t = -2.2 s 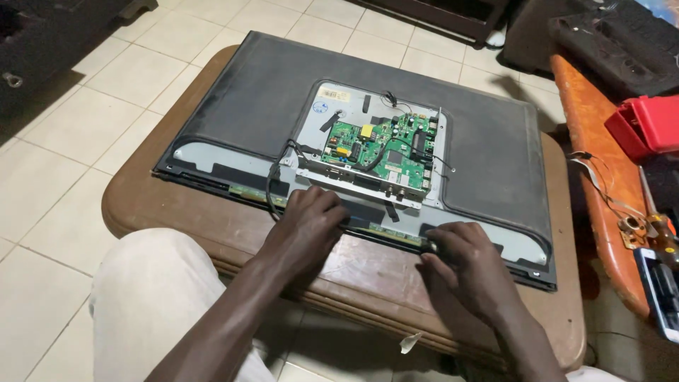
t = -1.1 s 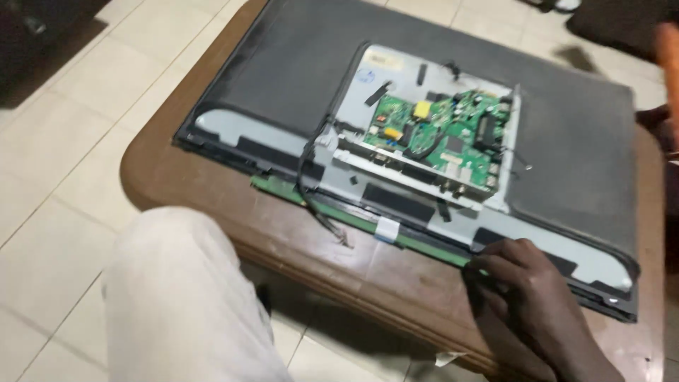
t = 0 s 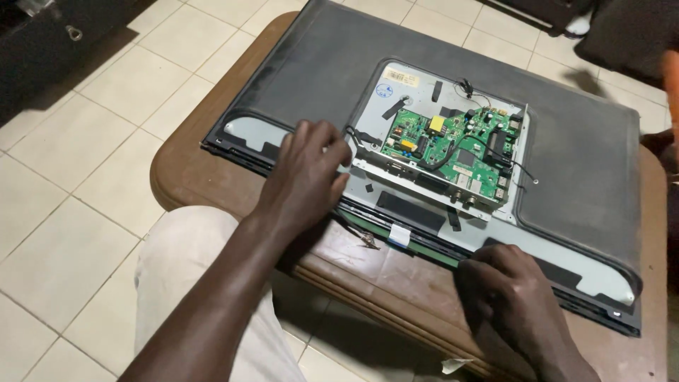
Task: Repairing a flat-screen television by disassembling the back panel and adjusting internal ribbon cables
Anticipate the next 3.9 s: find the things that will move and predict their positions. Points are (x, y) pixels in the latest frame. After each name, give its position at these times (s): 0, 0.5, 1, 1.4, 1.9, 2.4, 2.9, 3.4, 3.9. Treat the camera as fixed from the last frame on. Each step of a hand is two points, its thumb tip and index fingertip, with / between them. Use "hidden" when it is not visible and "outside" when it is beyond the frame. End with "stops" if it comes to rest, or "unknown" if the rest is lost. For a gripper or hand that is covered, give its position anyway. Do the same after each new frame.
left hand: (343, 178)/(343, 161) (368, 201)/(382, 193) (376, 209)/(373, 206) (367, 212)/(366, 216) (366, 211)/(373, 221) (366, 202)/(381, 205) (378, 200)/(379, 201) (392, 217)/(389, 199) (366, 206)/(379, 206)
right hand: (464, 274)/(454, 275) (467, 283)/(461, 267) (456, 270)/(461, 262) (455, 266)/(451, 256) (449, 267)/(443, 252) (452, 259)/(449, 252) (449, 246)/(454, 240) (444, 236)/(454, 239) (467, 252)/(464, 248)

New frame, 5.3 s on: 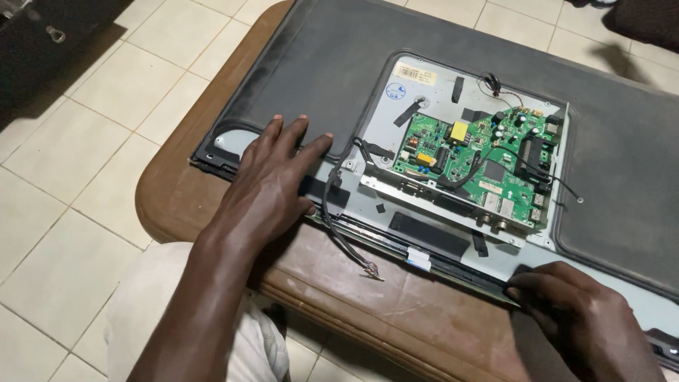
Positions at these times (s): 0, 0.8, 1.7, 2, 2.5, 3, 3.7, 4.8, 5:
long narrow green circuit board: (395, 256) (396, 257) (399, 254) (394, 255) (392, 259) (396, 258) (402, 252) (410, 250) (411, 255)
left hand: (302, 207)/(327, 137) (308, 198)/(322, 144) (309, 203)/(323, 141) (302, 184)/(317, 138) (336, 170)/(343, 165) (410, 275)/(396, 266) (417, 255)/(406, 254) (401, 254)/(403, 247) (402, 254)/(403, 252)
right hand: (522, 303)/(511, 292) (536, 327)/(526, 322) (568, 331)/(560, 326) (569, 332)/(557, 326) (559, 334)/(548, 330) (550, 335)/(561, 336) (576, 325)/(572, 324) (447, 269)/(452, 246) (437, 269)/(438, 263)

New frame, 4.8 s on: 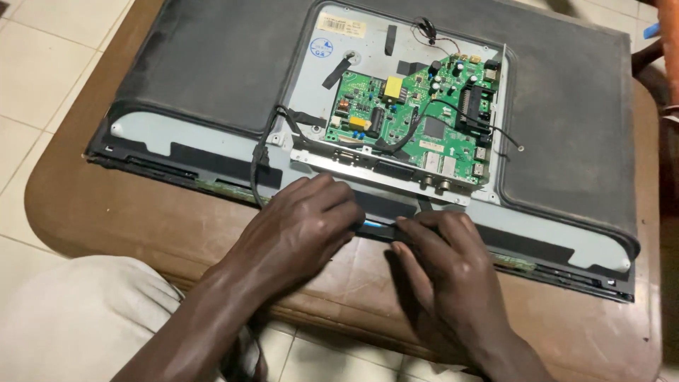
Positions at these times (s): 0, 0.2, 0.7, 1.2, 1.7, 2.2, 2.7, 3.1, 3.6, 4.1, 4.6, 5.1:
short white ribbon cable with blue tip: (372, 224) (372, 233) (368, 231) (369, 226) (368, 225) (369, 225) (365, 222) (361, 222) stops
left hand: (347, 232)/(348, 226) (348, 233)/(347, 231) (349, 226)/(342, 232) (344, 222)/(338, 226) (348, 228)/(338, 226) (333, 235)/(343, 225) (342, 237)/(349, 224) (345, 237)/(351, 224) (342, 225)/(353, 223) stops
right hand: (396, 243)/(398, 218) (385, 244)/(384, 239) (385, 267)/(383, 245) (372, 247)/(377, 240) (376, 250)/(374, 230) (384, 249)/(377, 231) (372, 232)/(375, 234) (372, 246)/(371, 228) (357, 237)/(355, 225) (356, 228)/(361, 227) (364, 224)/(364, 224) (365, 224)/(369, 224)

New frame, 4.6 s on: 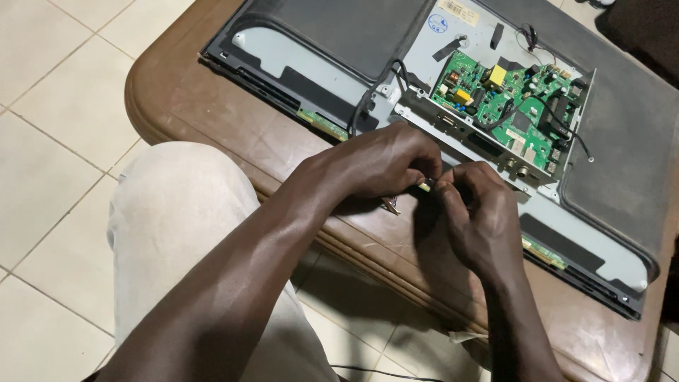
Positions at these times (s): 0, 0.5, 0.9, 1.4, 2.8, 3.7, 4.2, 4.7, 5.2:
short white ribbon cable with blue tip: (430, 181) (433, 182) (439, 184) (441, 183) (445, 188) (443, 185) hidden hidden hidden
left hand: (426, 180)/(440, 184) (424, 183)/(437, 184) (417, 193)/(437, 179) (434, 182)/(430, 186) (429, 179)/(436, 178) (424, 179)/(440, 178) (421, 169)/(433, 173) (422, 183)/(444, 162) (439, 165)/(412, 186)
right hand: (444, 184)/(442, 185) (445, 185)/(448, 186) (446, 203)/(455, 197) (453, 190)/(455, 190) (456, 187)/(460, 192) (464, 213)/(459, 198) (513, 243)/(514, 234) (514, 241)/(512, 232) (484, 222)/(496, 205)

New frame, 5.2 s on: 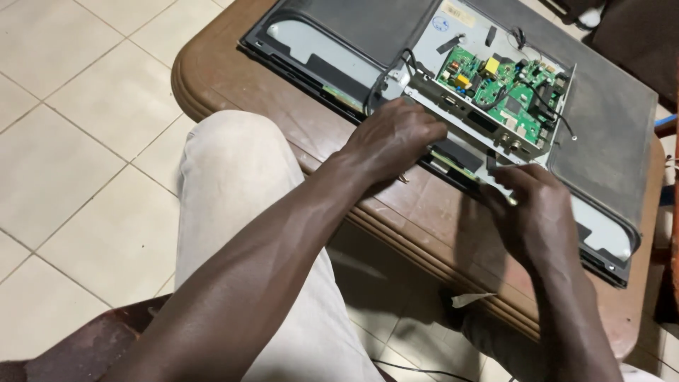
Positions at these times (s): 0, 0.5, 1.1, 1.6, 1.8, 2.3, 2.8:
flat-screen television: (475, 91) (475, 91) (475, 91) (475, 91) (475, 91) (472, 96) (450, 84)
left hand: (440, 133)/(418, 149) (428, 144)/(434, 152) (440, 160)/(437, 151) (429, 162)/(432, 156) (428, 151)/(439, 150) (287, 2)/(254, 4) (283, 9)/(253, 32)
right hand: (480, 187)/(490, 173) (443, 169)/(443, 159) (448, 161)/(457, 152) (458, 181)/(456, 168) (464, 187)/(462, 163) (631, 254)/(639, 255) (623, 273)/(623, 270)

